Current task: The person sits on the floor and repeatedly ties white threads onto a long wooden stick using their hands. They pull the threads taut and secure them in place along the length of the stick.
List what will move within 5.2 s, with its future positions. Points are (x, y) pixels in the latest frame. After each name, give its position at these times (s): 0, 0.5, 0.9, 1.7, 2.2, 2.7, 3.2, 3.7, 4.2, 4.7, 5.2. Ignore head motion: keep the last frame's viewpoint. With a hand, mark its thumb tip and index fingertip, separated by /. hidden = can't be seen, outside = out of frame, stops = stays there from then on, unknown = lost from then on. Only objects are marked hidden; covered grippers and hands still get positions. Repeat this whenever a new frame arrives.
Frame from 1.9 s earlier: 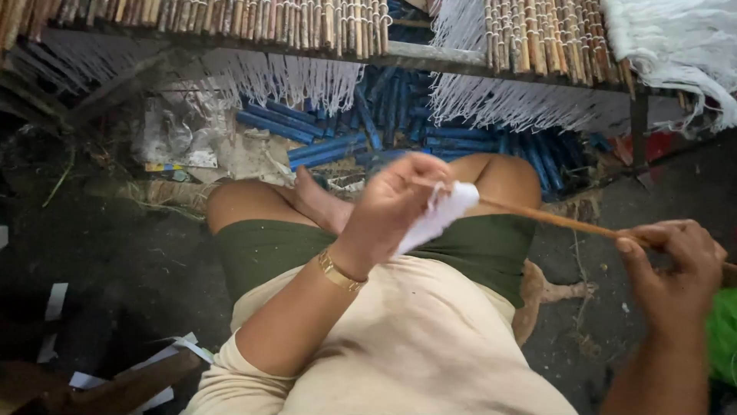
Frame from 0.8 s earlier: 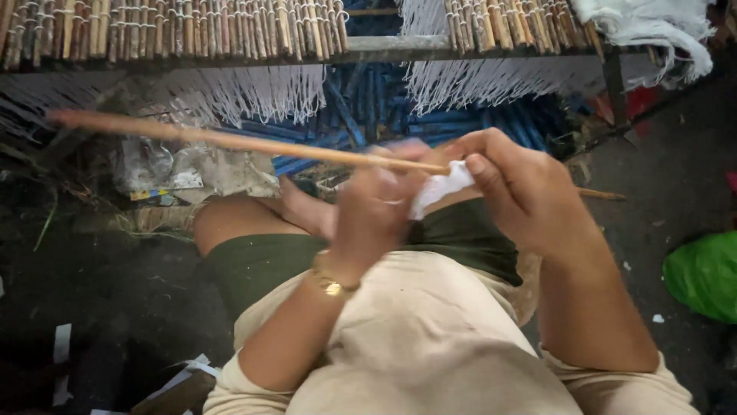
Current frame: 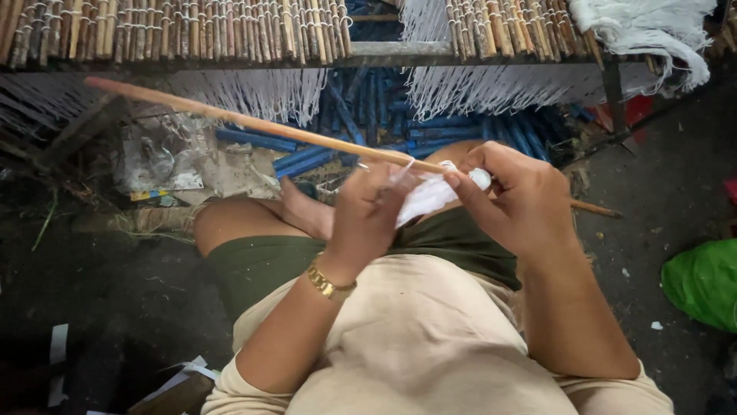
long wooden stick: (355, 149) (353, 136) (345, 141) (350, 131) (350, 134) (358, 127) (381, 135) (378, 122) (385, 132) (380, 125) (393, 130)
bundle of white threads: (438, 194) (448, 183) (435, 198) (445, 186) (439, 191) (437, 194) (449, 190) (443, 188) (440, 192) (440, 194) (450, 199)
left hand: (409, 174)/(411, 186) (432, 178)/(436, 179) (431, 176)/(421, 174) (433, 175)/(438, 167) (415, 168)/(426, 164) (405, 168)/(410, 166) (381, 151)/(397, 137) (391, 158)/(381, 171) (386, 149)/(370, 151) (402, 164)/(376, 148) (345, 122)/(345, 120)
right hand: (453, 175)/(466, 181) (452, 169)/(461, 174) (461, 163)/(462, 180) (466, 160)/(461, 178) (459, 168)/(465, 170) (463, 161)/(474, 168) (476, 160)/(483, 162) (479, 155)/(483, 159) (472, 157)/(482, 160) (477, 157)/(481, 164) (485, 160)/(490, 169)

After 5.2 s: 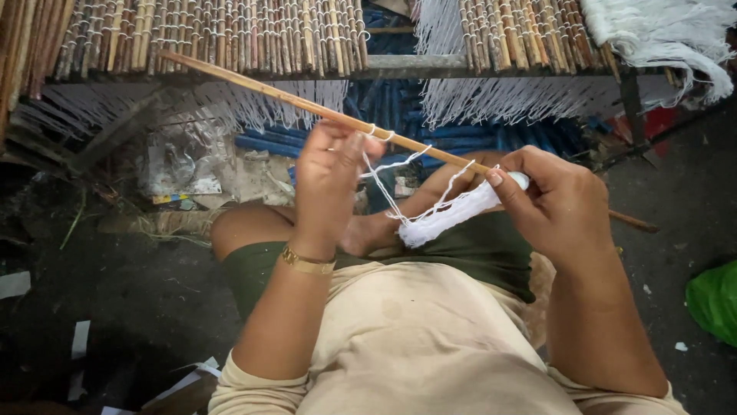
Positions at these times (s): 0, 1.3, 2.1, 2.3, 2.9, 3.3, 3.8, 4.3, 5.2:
long wooden stick: (407, 142) (402, 68) (315, 119) (296, 118) (270, 116) (267, 112) (269, 112) (274, 104) (232, 84)
bundle of white threads: (461, 210) (495, 170) (434, 202) (446, 200) (450, 197) (446, 197) (450, 194) stops
left hand: (360, 134)/(360, 132) (271, 140)/(296, 164) (373, 134)/(392, 126) (446, 182)/(448, 177) (434, 178)/(458, 175) (425, 171)/(447, 177) (437, 174)/(453, 170) (369, 145)/(379, 149) (392, 152)/(392, 157)
right hand: (496, 172)/(502, 181) (548, 107)/(554, 112) (500, 164)/(488, 155) (487, 168)/(479, 159) (475, 171)/(477, 171) (480, 172)/(471, 168) (477, 173)/(473, 168) (494, 167)/(491, 161) (496, 164)/(493, 163)

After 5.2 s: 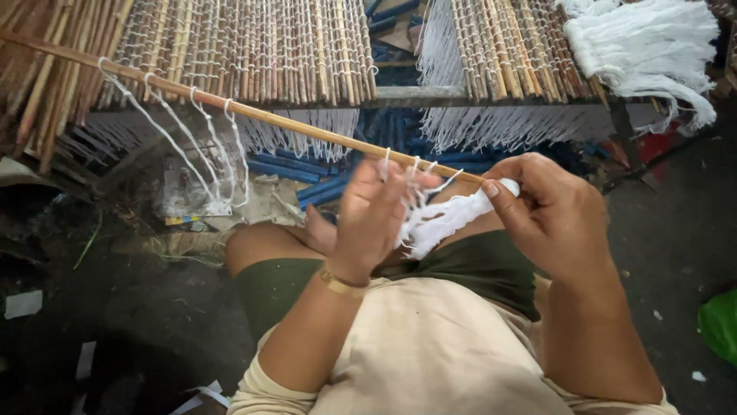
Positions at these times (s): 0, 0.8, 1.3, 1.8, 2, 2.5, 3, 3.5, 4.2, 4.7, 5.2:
long wooden stick: (259, 114) (353, 119) (378, 107) (448, 8) (370, 82) (242, 130) (260, 120) (261, 136) (262, 127) (261, 117) (264, 121)
bundle of white threads: (456, 213) (483, 189) (493, 170) (554, 151) (509, 181) (464, 201) (461, 204) (467, 207) (463, 207) (470, 209) (475, 216)
left hand: (399, 172)/(399, 177) (296, 151)/(314, 163) (304, 198)/(319, 213) (360, 229)/(355, 227) (430, 201)/(443, 188) (451, 187)/(452, 180) (452, 209)/(433, 188) (445, 196)/(458, 193) (446, 196)/(454, 200) (458, 208)/(456, 200) (378, 169)/(385, 172)
right hand: (493, 184)/(491, 182) (518, 159)/(524, 152) (536, 119)/(543, 118) (628, 71)/(627, 75) (555, 136)/(550, 127) (500, 171)/(481, 167) (484, 182)/(478, 179) (469, 190)/(477, 183) (479, 184)/(485, 188) (482, 184)/(491, 191) (504, 186)/(513, 191)

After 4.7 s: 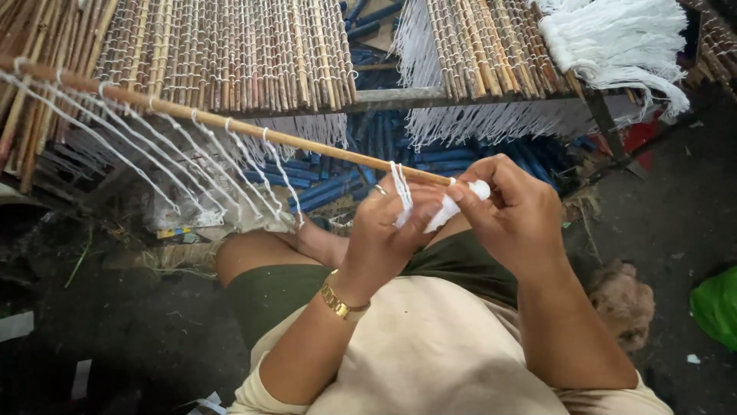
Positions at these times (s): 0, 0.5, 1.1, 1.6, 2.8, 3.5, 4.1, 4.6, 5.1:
long wooden stick: (236, 126) (240, 129) (233, 118) (217, 100) (276, 86) (231, 106) (233, 116) (234, 119) (243, 145)
bundle of white threads: (449, 206) (455, 213) (453, 214) (454, 211) (466, 173) (444, 204) (436, 202) (440, 203) (432, 211)
left hand: (436, 206)/(434, 198) (356, 171)/(364, 174) (373, 180)/(375, 171) (373, 164)/(383, 194) (433, 185)/(440, 169) (424, 176)/(430, 181) (411, 173)/(424, 177) (424, 179)/(438, 185) (376, 166)/(395, 162)
right hand: (460, 181)/(469, 187) (481, 182)/(490, 187) (487, 180)/(495, 183) (472, 178)/(478, 185) (507, 130)/(492, 134) (473, 170)/(467, 169) (468, 173)/(462, 169) (459, 177)/(463, 165) (490, 189)/(479, 180)

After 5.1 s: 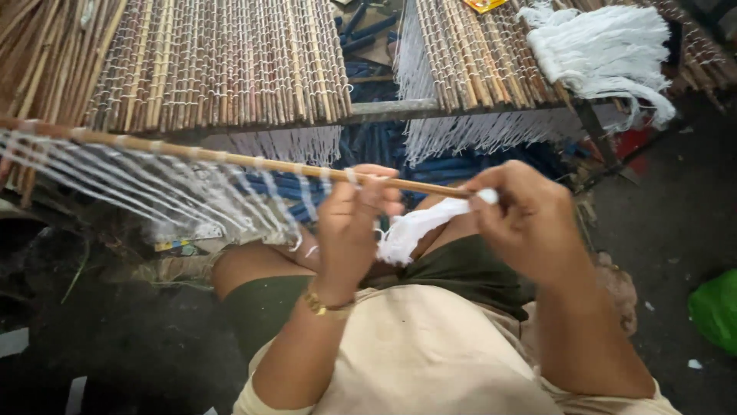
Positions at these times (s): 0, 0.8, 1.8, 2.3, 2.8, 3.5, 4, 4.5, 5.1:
long wooden stick: (242, 160) (202, 173) (236, 135) (280, 39) outside outside (315, 37) (387, 102) (387, 102)
bundle of white threads: (428, 220) (466, 242) stops
long wooden stick: hidden hidden hidden hidden hidden hidden hidden (89, 104) (103, 82)
left hand: (372, 178)/(391, 174) (333, 190)/(349, 187) (404, 190)/(402, 195) (373, 189)/(383, 213) (369, 230)/(373, 246) (378, 242)/(378, 249) (373, 240)/(376, 247) (88, 152)/(102, 166) (104, 137)/(108, 142)
right hand: (483, 198)/(472, 190) (456, 228)/(456, 212) (458, 198)/(449, 186) (519, 139)/(483, 119) outside (439, 60)/(433, 53) (363, 95)/(360, 88) (398, 107)/(397, 94) (430, 145)/(425, 133)

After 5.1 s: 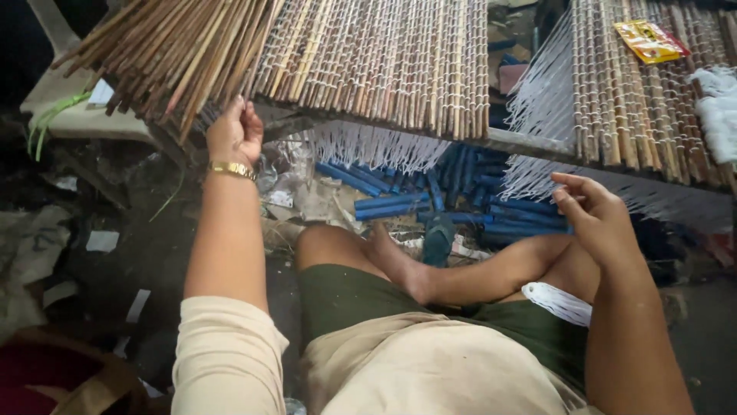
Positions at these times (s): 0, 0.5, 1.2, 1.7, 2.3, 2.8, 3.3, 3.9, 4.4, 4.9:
bundle of white threads: (560, 303) (560, 303) (560, 303) (560, 303) (557, 306) (545, 283) (441, 236) (566, 286) (563, 284) (541, 286)
long wooden stick: (260, 48) (510, 211) outside outside (720, 310) (695, 318) (455, 194) (531, 245) (499, 235) (502, 220)
left hand: (243, 97)/(244, 102) (472, 246)/(475, 236) (532, 284)/(529, 279) (485, 283)/(489, 267) (512, 288)/(517, 277) (546, 247)/(544, 231) (473, 208)/(477, 199) (469, 223)/(485, 216) (539, 269)/(543, 265) (510, 241)/(518, 246)
right hand: (557, 194)/(552, 179) (549, 186)/(541, 162) (667, 266)/(640, 270) (640, 278)/(636, 290) (617, 283)/(611, 297) (638, 282)/(612, 271) (638, 298)/(645, 297) (579, 276)/(572, 258) (591, 275)/(590, 269) (588, 270)/(592, 265)

